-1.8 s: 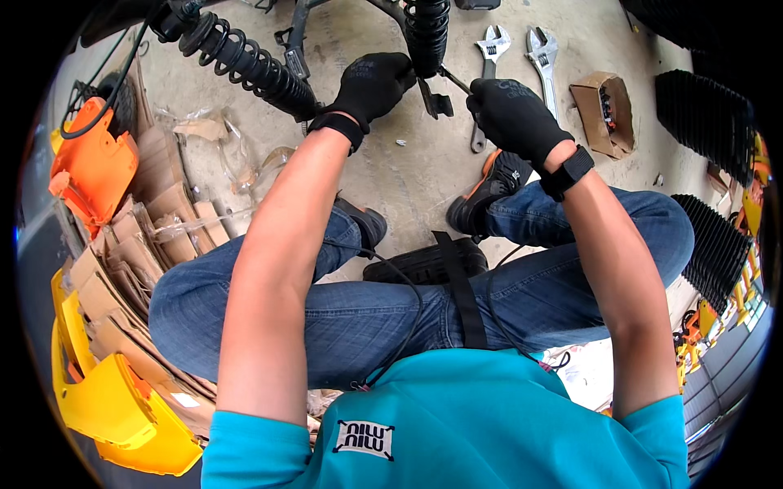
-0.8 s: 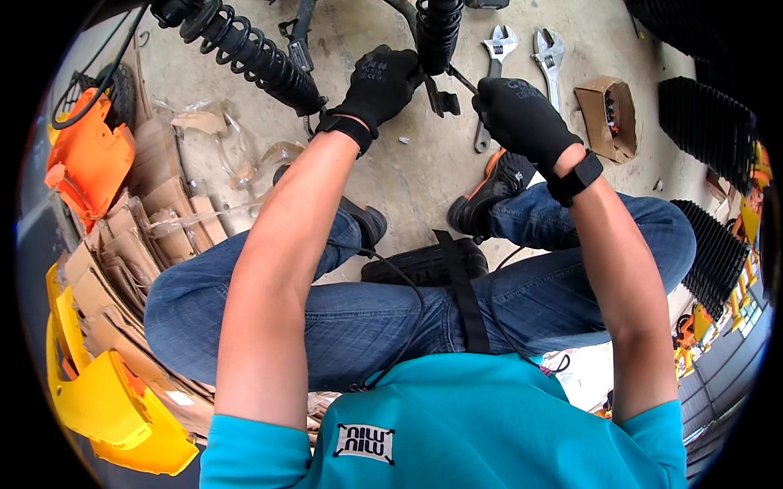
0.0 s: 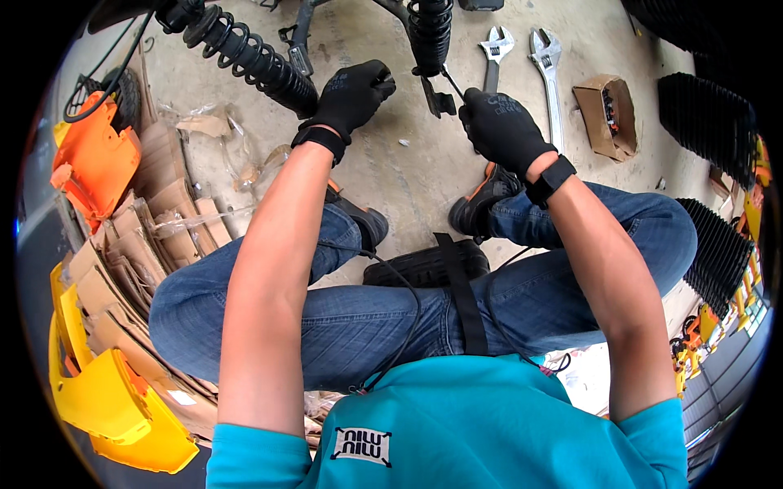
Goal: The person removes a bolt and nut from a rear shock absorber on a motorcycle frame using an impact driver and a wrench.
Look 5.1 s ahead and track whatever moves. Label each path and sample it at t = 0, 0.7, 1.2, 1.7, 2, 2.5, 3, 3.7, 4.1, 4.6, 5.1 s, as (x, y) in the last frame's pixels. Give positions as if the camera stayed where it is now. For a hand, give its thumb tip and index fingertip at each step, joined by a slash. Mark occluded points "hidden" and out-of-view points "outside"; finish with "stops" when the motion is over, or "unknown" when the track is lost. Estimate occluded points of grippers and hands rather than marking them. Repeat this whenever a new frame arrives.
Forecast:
small open-end wrench: (456, 89) (458, 90) (457, 94) (455, 92) (456, 90) (453, 92) (452, 91) (449, 91) (490, 39) outside outside
left hand: (392, 86)/(385, 77) (418, 77)/(412, 68) (423, 81)/(416, 75) outside outside outside outside outside outside outside outside
right hand: (469, 114)/(473, 114) (469, 115)/(476, 114) (468, 120)/(473, 117) (469, 115)/(470, 112) (471, 113)/(471, 111) (470, 115)/(469, 115) (469, 116)/(467, 115) (462, 111)/(460, 107) (488, 59)/(485, 58) outside outside

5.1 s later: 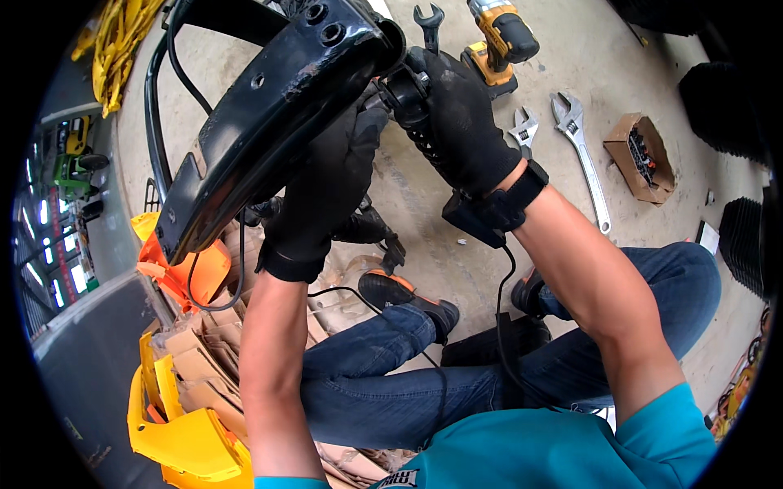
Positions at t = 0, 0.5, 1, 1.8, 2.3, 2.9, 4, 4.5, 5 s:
small open-end wrench: (431, 44) (433, 45) (431, 44) (520, 122) (499, 187) (482, 182) (486, 185) (489, 186) (494, 188)
left hand: (371, 117)/(371, 100) (374, 115)/(376, 97) (387, 121)/(375, 89) (382, 102)/(373, 80) (382, 103)/(377, 84) (382, 101)/(385, 80) (379, 108)/(372, 66) (370, 101)/(382, 76) (385, 119)/(373, 76)
right hand: (406, 73)/(399, 70) (412, 90)/(405, 59) (411, 68)/(401, 71) (513, 137)/(517, 142) (508, 201)/(512, 203) (495, 205)/(502, 199) (493, 207)/(502, 199) (507, 203)/(507, 196) (512, 199)/(511, 196)

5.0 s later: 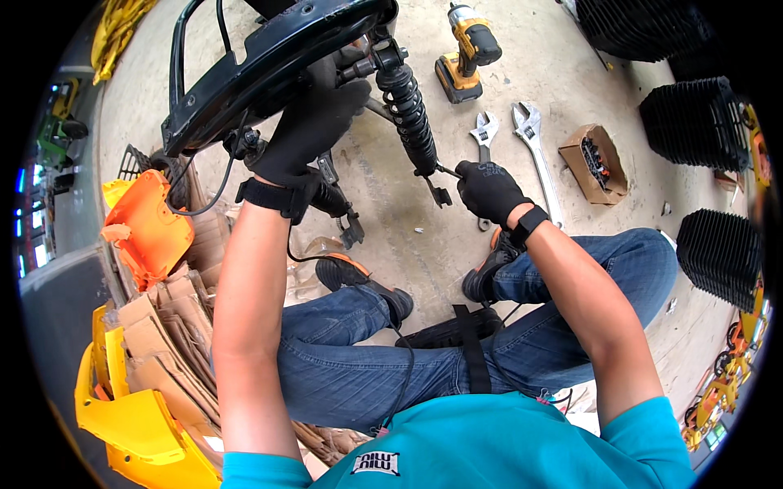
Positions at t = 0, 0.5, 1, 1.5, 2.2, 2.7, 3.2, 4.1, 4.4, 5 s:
small metal socket: (356, 70) (359, 68) hidden hidden hidden hidden hidden (405, 175) (407, 173) hidden
left hand: (366, 87)/(362, 55) (344, 68)/(357, 60) (365, 77)/(365, 74) (368, 75)/(360, 70) (374, 69)/(367, 46) (376, 66)/(373, 39) (373, 66)/(365, 38) (409, 182)/(408, 174) (409, 181)/(405, 178) (414, 178)/(409, 175)
right hand: (468, 184)/(467, 182) (468, 180)/(464, 178) (466, 182)/(464, 180) (466, 182)/(464, 181) (458, 175)/(462, 173) (457, 193)/(457, 189) (453, 201)/(448, 195) (457, 204)/(454, 201) (456, 205)/(453, 202) (460, 206)/(460, 204)

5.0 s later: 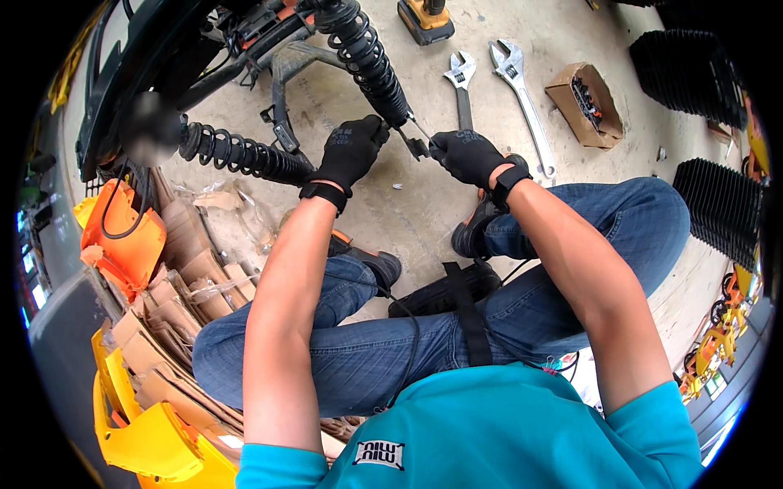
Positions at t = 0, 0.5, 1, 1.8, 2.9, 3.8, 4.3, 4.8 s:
small open-end wrench: (423, 132) (418, 130) (421, 138) (417, 108) (420, 124) (420, 107) (427, 129) (438, 135)
right hand: (440, 156)/(441, 154) (428, 151)/(424, 144) (432, 156)/(429, 155) (436, 108)/(442, 108) (424, 144)/(419, 141) (432, 104)/(441, 101) (446, 158)/(453, 154) (444, 151)/(446, 151)

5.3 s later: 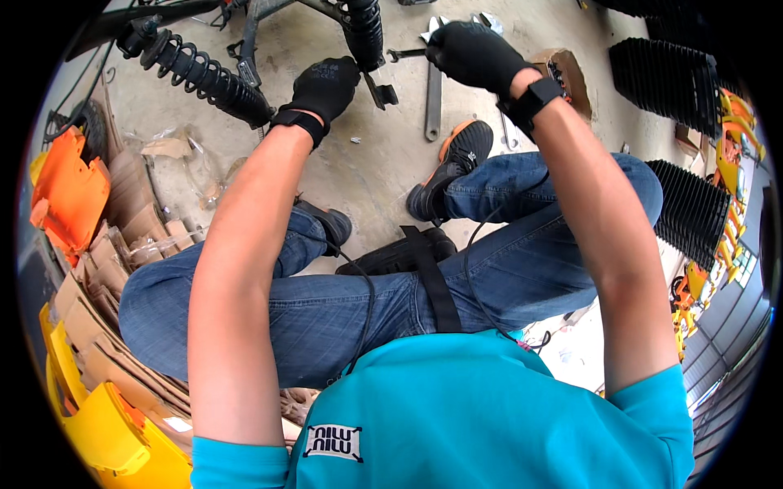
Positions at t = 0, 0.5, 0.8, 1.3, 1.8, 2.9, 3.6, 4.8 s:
small open-end wrench: (416, 53) (392, 60) (397, 88) (408, 114) (406, 51) (398, 82) (420, 101) (394, 98)
right hand: (430, 51)/(441, 52) (399, 64)/(414, 61) (408, 113)/(412, 114) (418, 126)/(419, 125) (424, 52)/(437, 52) (418, 107)/(426, 105) (435, 112)/(439, 113) (400, 113)/(400, 114)

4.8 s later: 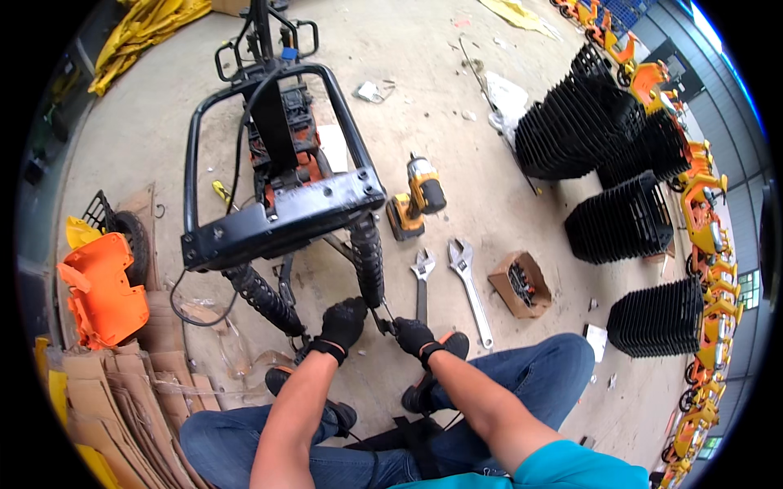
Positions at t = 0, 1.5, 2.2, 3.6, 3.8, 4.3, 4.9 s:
small open-end wrench: (390, 315) (380, 317) (392, 309) (387, 298) (386, 294) (388, 309) (393, 302)
right hand: (395, 328)/(395, 328) (389, 334)/(390, 333) (403, 329)/(404, 331) (399, 305)/(403, 302) (394, 291)/(403, 289) (398, 330)/(398, 330) (405, 317)/(411, 314)

